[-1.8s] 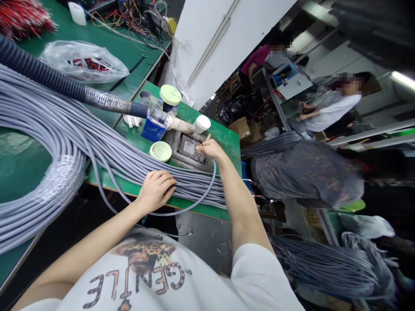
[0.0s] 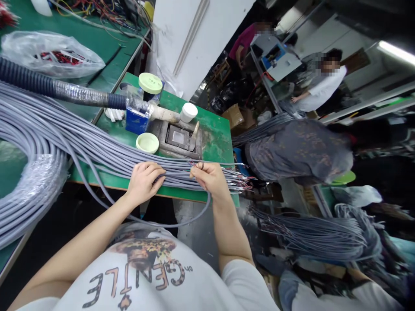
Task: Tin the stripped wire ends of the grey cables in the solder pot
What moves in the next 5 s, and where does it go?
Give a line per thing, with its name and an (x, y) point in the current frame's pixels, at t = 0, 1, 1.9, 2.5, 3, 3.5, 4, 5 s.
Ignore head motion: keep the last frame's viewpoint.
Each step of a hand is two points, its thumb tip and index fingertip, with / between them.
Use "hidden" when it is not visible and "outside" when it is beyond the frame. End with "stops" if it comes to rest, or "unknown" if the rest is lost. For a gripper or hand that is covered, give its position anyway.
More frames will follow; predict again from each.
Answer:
grey cable with stripped ends: (185, 224) (176, 229) (167, 211) (167, 205) (180, 196) (181, 197) (181, 198) (170, 232)
left hand: (164, 177)/(165, 173) (173, 179)/(170, 180) (163, 174)/(162, 168) (155, 172)/(157, 166) (156, 172)/(157, 166) (156, 172)/(157, 166) (156, 172)/(156, 166) (178, 182)/(174, 189)
right hand: (190, 167)/(191, 176) (175, 174)/(181, 187) (168, 157)/(170, 160) (151, 142)/(153, 143) (182, 137)/(184, 137) (185, 138)/(185, 137) (183, 138)/(184, 138) (169, 194)/(167, 164)

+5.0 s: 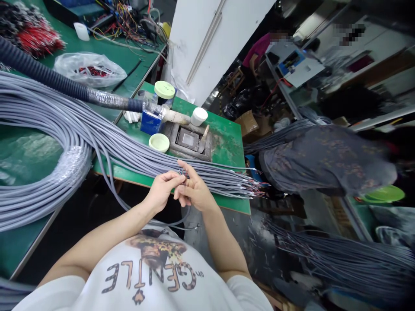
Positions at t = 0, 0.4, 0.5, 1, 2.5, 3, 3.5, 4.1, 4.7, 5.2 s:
grey cable with stripped ends: (176, 223) (177, 224) (177, 224) (178, 225) (176, 225) (177, 226) (177, 226) (177, 226) (173, 215) (175, 209)
left hand: (186, 176)/(181, 183) (191, 180)/(185, 188) (192, 182)/(186, 190) (193, 183)/(189, 190) (185, 184)/(184, 184) (177, 180)/(183, 183) (187, 184)/(184, 184) (188, 185)/(185, 186) (187, 182)/(183, 184) (181, 175)/(180, 175)
right hand: (177, 187)/(177, 161) (187, 184)/(180, 171) (189, 185)/(181, 172) (193, 184)/(183, 172) (190, 181)/(181, 169) (191, 187)/(180, 171) (191, 189)/(179, 172) (188, 192)/(177, 173) (182, 189)/(188, 180) (188, 174)/(189, 180)

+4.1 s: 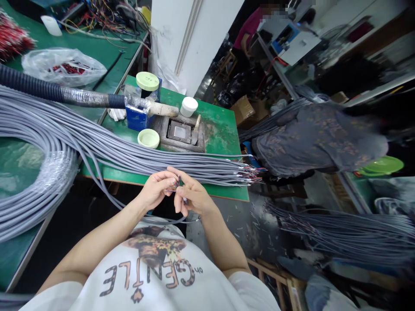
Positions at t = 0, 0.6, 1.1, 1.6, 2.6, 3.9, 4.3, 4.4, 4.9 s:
grey cable with stripped ends: (175, 220) (170, 210) (171, 204) (169, 204) (180, 192) (193, 197) (116, 187) stops
left hand: (177, 180)/(176, 181) (176, 177)/(174, 179) (170, 170)/(170, 170) (162, 167)/(163, 162) (160, 168)/(162, 164) (143, 243)/(155, 232) (171, 196)/(178, 191) (180, 188)/(184, 184) (187, 183)/(189, 180)
right hand: (177, 187)/(168, 169) (173, 184)/(178, 175) (177, 168)/(179, 174) (154, 138)/(164, 145) (176, 128)/(181, 133) (215, 150)/(219, 161) (219, 218)/(228, 230) (205, 219)/(208, 226) (235, 191)/(226, 176)

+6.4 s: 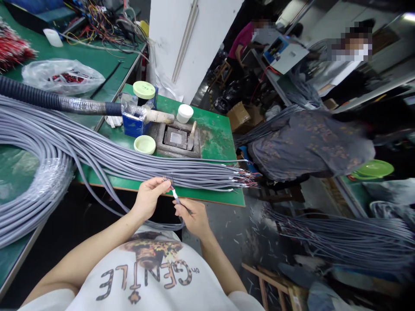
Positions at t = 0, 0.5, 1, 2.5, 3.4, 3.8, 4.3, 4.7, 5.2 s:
grey cable with stripped ends: (170, 226) (170, 227) (171, 224) (162, 207) (170, 203) stops
left hand: (171, 182)/(168, 185) (167, 182)/(171, 180) (178, 192)/(178, 193) (154, 177)/(158, 171) stops
right hand: (177, 205)/(171, 204) (178, 207)/(172, 208) (175, 200)/(180, 191) (146, 141)/(149, 145) (181, 134)/(183, 139) (182, 137)/(183, 140) stops

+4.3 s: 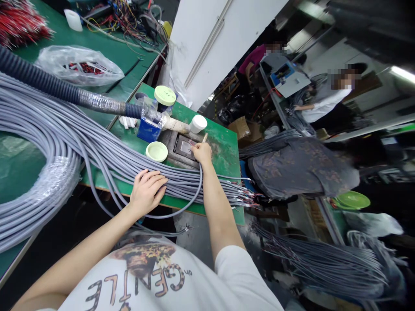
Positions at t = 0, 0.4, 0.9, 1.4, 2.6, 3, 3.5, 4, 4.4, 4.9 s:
grey cable with stripped ends: (170, 215) (172, 214) (170, 215) (174, 219) (178, 248) (174, 246) (177, 244) (177, 250) (177, 259) (180, 232)
left hand: (164, 187)/(169, 181) (164, 187)/(168, 181) (164, 187)/(169, 182) (163, 187)/(169, 182) (177, 188)/(179, 193) (180, 199)/(187, 201) (186, 213)/(188, 213) (178, 205)/(181, 207) (174, 196)/(181, 194) (147, 184)/(153, 181)
right hand: (192, 147)/(192, 150) (193, 146)/(194, 149) (193, 148)/(193, 150) (198, 151)/(199, 159) (180, 207)/(177, 209) (176, 207)/(170, 207) (182, 205)/(182, 203) (191, 202)/(188, 204) (182, 213)/(171, 212) (191, 148)/(185, 145)

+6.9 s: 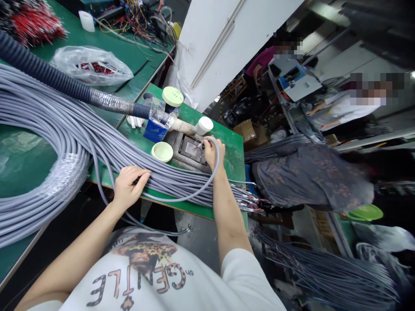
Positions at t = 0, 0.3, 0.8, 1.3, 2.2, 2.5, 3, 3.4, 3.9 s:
grey cable with stripped ends: (182, 200) (183, 204) (176, 242) (177, 246) (179, 248) (179, 249) (177, 236) (183, 223) (185, 211)
left hand: (148, 175)/(150, 176) (148, 175)/(150, 176) (182, 194)/(181, 203) (184, 207)/(181, 206) (184, 207)/(179, 208) (186, 209)/(180, 208) (183, 203)/(179, 204) (176, 191)/(178, 188) (174, 192)/(178, 189)
right hand: (205, 141)/(202, 141) (208, 142)/(204, 142) (193, 221)/(182, 217) (185, 217)/(182, 227) (182, 214)/(182, 211) (184, 209)/(185, 207) (186, 201)/(185, 202) (202, 161)/(204, 167) (197, 150)/(198, 154)

